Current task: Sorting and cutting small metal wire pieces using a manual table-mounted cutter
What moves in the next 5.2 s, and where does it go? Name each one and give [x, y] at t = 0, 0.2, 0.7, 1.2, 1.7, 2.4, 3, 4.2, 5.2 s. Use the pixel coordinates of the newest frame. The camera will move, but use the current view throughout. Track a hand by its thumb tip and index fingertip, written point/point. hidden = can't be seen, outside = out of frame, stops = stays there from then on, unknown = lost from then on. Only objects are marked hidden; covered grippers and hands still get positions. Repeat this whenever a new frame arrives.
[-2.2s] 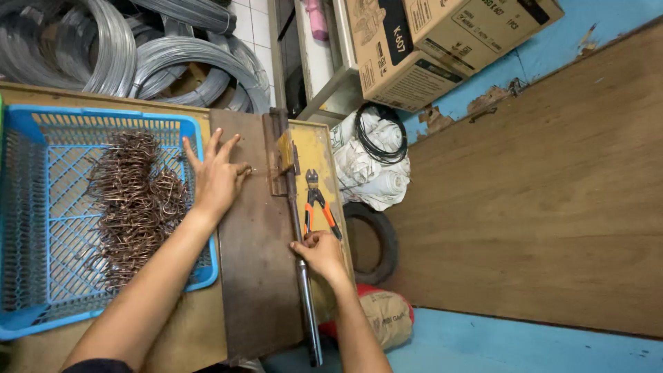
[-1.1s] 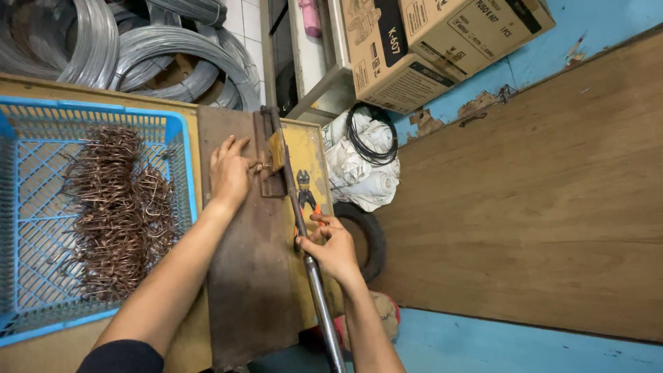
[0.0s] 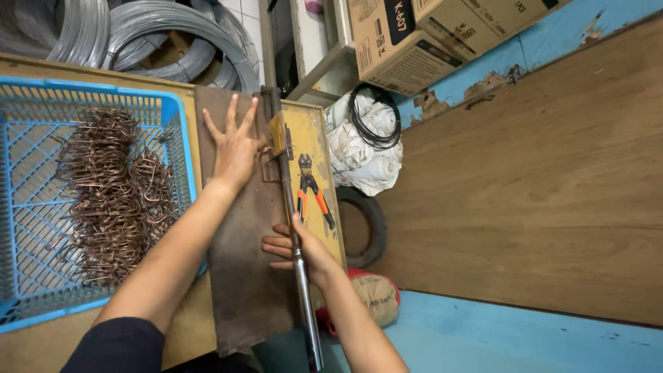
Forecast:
long metal lever handle: [294, 233] [293, 230] [294, 225] [288, 217] [288, 214] [288, 218] [292, 230] [285, 227] [271, 226]
small copper wire piece: [266, 150] [265, 149] [268, 149] hidden hidden hidden [267, 149] [231, 198] hidden
left hand: [267, 144]/[268, 142] [267, 141]/[267, 140] [267, 136]/[266, 141] [266, 142]/[268, 140] [266, 142]/[265, 135] [267, 144]/[265, 136] [265, 144]/[263, 143] [219, 199]/[216, 192] [117, 197]/[104, 173]
right hand: [296, 213]/[275, 228] [299, 203]/[261, 239] [298, 203]/[288, 249] [288, 205]/[277, 250] [282, 203]/[274, 247] [282, 206]/[276, 237] [284, 225]/[294, 229] [278, 228]/[303, 214] [154, 159]/[155, 151]

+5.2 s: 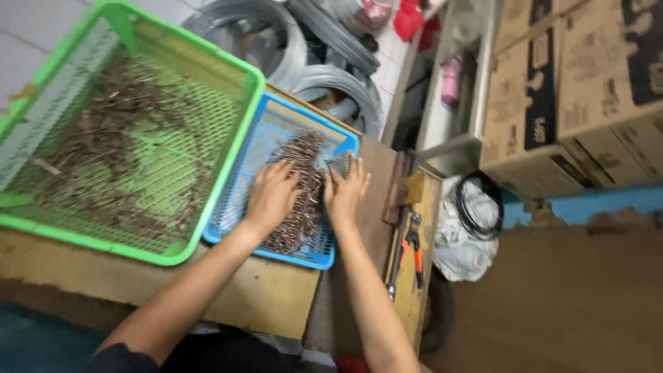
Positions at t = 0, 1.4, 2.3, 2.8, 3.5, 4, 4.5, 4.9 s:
small copper wire piece: hidden hidden [142, 164] [132, 150] [140, 146] [261, 156] [376, 193] [392, 196]
left hand: [301, 193]/[300, 175] [70, 181]/[76, 165] [127, 169]/[134, 161] [115, 153]/[123, 144] [114, 153]/[121, 142] [222, 164]/[226, 156] [362, 193]/[363, 191] [380, 196]/[381, 193]
right hand: [326, 177]/[328, 171] [86, 146]/[93, 143] [152, 165]/[156, 160] [145, 150]/[144, 147] [152, 143]/[159, 143] [264, 148]/[263, 153] [396, 264]/[408, 267] [388, 278]/[393, 284]

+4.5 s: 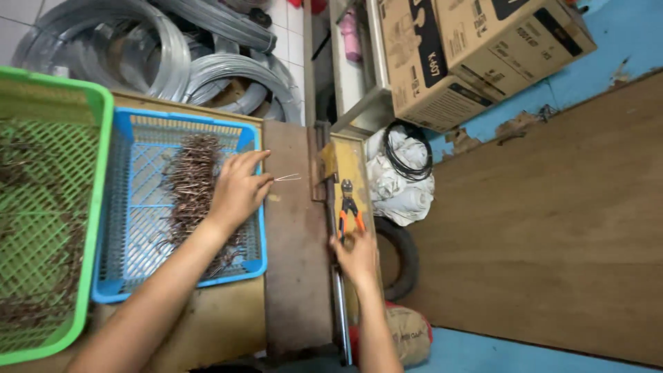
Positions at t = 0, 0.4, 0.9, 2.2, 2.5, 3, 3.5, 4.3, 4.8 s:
long metal lever handle: [335, 243] [336, 249] [362, 243] [344, 246] [346, 246] [345, 240] [340, 236] stops
small copper wire piece: [286, 178] [308, 174] [314, 177] [321, 175] stops
left hand: [271, 183]/[272, 180] [297, 178]/[297, 174] [310, 175]/[308, 176] [324, 171]/[324, 172] [325, 169]/[323, 169] [325, 166]/[323, 171] [320, 172]/[321, 172] stops
right hand: [332, 238]/[346, 237] [331, 254]/[338, 257] [356, 245]/[362, 247] [339, 248]/[330, 250] [350, 225]/[314, 253] [345, 223]/[333, 262] [339, 225]/[327, 261] [339, 225]/[325, 262] [334, 233]/[333, 242]

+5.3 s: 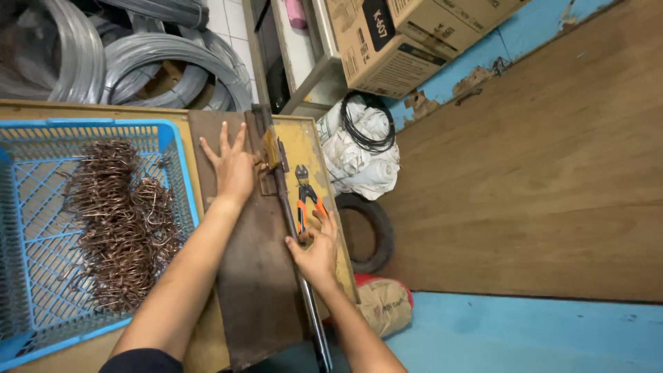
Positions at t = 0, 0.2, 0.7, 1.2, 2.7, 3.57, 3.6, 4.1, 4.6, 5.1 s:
small copper wire piece: [264, 166] [263, 166] [261, 185] [233, 210] hidden hidden hidden hidden hidden hidden
small copper wire piece: hidden hidden hidden hidden hidden outside outside [128, 217] [242, 185] [254, 163]
left hand: [262, 156]/[256, 154] [263, 166]/[263, 161] [249, 188]/[245, 183] [218, 215]/[215, 210] outside outside outside [103, 233]/[107, 225] [224, 195]/[226, 190] [240, 169]/[242, 164]
right hand: [288, 240]/[299, 241] [291, 235]/[303, 238] [296, 235]/[305, 234] [290, 239]/[301, 236] outside outside outside [146, 208]/[145, 207] [283, 226]/[299, 228] [299, 248]/[311, 250]

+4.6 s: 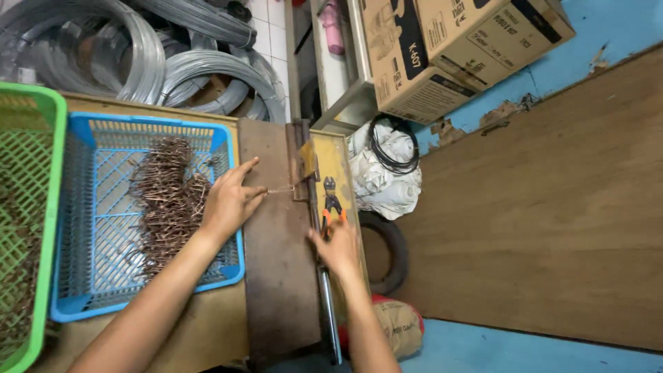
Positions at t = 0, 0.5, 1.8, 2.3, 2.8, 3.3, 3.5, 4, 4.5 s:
long metal lever handle: [318, 240] [326, 246] [324, 248] [323, 242] [320, 239] [320, 237] [319, 238] [319, 244] [337, 235]
small copper wire piece: [280, 190] [290, 172] [299, 179] [301, 176] [303, 175] [303, 174] [303, 174] [303, 176] [308, 194]
left hand: [263, 196]/[265, 192] [278, 176]/[280, 171] [299, 177]/[299, 174] [302, 174]/[298, 169] [298, 169]/[302, 172] [298, 168]/[299, 168] [298, 166]/[302, 169] [299, 167]/[297, 166] [300, 196]/[299, 192]
right hand: [310, 232]/[324, 236] [323, 254]/[333, 258] [328, 228]/[298, 257] [324, 223]/[309, 260] [316, 223]/[303, 261] [319, 225]/[305, 262] [319, 226]/[304, 262] [313, 245]/[321, 249] [329, 231]/[335, 235]

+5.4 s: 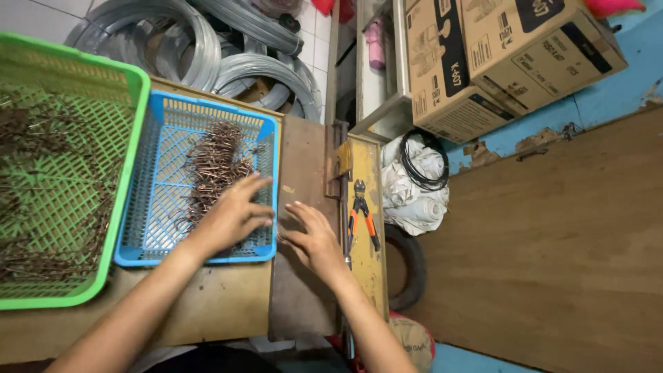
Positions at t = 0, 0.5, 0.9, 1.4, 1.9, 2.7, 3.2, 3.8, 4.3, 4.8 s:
long metal lever handle: [345, 240] [345, 240] [345, 240] [345, 240] [345, 240] [345, 240] [345, 240] [362, 238] stops
small copper wire piece: hidden hidden hidden hidden [33, 185] [303, 192] [315, 173] [323, 175] [323, 174] [331, 176]
left hand: [269, 223]/[275, 217] [213, 193]/[203, 167] [180, 201]/[183, 176] [8, 214]/outside [2, 217]/outside [284, 198]/[287, 193] [306, 173]/[306, 171] [314, 176]/[311, 173] [313, 178]/[309, 173] [332, 176]/[329, 174]
right hand: [282, 241]/[282, 236] [242, 197]/[246, 190] [210, 179]/[204, 166] [23, 189]/[26, 182] [27, 181]/[42, 177] [300, 201]/[299, 198] [339, 251]/[348, 255] [361, 246]/[368, 252] [357, 247]/[366, 253] [356, 250]/[364, 254]

